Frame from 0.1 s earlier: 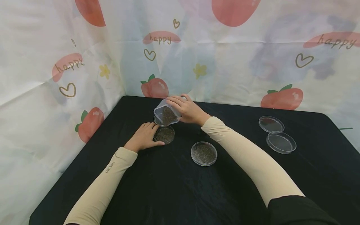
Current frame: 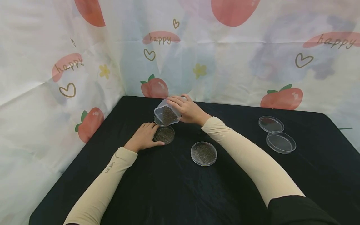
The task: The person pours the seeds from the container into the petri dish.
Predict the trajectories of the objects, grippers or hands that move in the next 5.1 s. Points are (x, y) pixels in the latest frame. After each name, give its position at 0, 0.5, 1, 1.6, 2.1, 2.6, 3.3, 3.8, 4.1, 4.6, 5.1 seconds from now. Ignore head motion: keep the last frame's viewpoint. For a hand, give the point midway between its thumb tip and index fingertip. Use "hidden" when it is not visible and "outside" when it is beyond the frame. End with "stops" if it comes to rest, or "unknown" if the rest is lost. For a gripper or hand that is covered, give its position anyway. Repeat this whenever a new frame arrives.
clear square plastic seed container: (168, 112) (172, 113) (190, 109) (207, 110) (211, 112) stops
right hand: (178, 110) (182, 112) (199, 108) (217, 108) (220, 108) (212, 100) (182, 96) (173, 104) (172, 108) (172, 114) (171, 116)

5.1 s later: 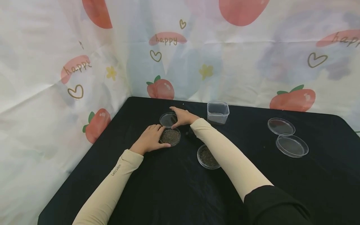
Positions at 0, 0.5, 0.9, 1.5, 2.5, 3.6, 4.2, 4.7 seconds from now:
clear round petri dish lid: (169, 120) (172, 117) (174, 115) (185, 112) (187, 124) (182, 127) (168, 132) (168, 134)

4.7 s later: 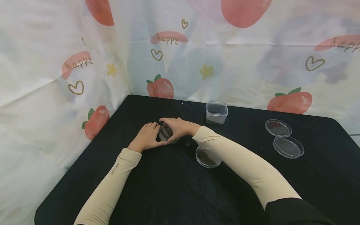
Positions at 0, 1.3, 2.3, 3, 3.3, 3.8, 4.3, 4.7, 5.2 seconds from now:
left hand: (171, 134) (173, 132) (173, 130) (172, 126) (185, 114) (215, 103) (215, 108) (215, 109) (219, 110)
right hand: (169, 131) (177, 128) (253, 132) (287, 134) (296, 136) (299, 143) (298, 149) (296, 147) (295, 147)

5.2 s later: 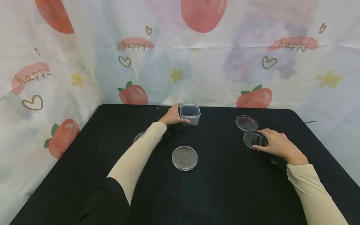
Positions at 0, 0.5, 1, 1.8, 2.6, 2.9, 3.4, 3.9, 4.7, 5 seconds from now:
clear square plastic seed container: (190, 114) (190, 115) (190, 115) (189, 115) (189, 115) (191, 115) (196, 109) (202, 106) (218, 108) (224, 110)
left hand: (191, 112) (192, 111) (193, 113) (193, 115) (193, 115) (195, 114) (199, 109) (205, 107) (221, 107) (227, 109)

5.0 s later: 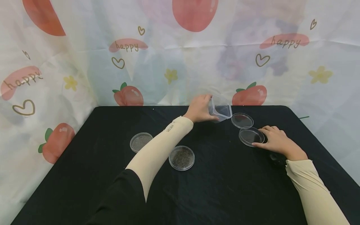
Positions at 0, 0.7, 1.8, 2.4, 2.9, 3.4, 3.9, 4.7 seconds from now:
clear square plastic seed container: (219, 109) (234, 113) (242, 117) (243, 120) (243, 121) (244, 121) stops
left hand: (222, 108) (237, 113) (245, 116) (246, 118) (246, 118) (248, 116) stops

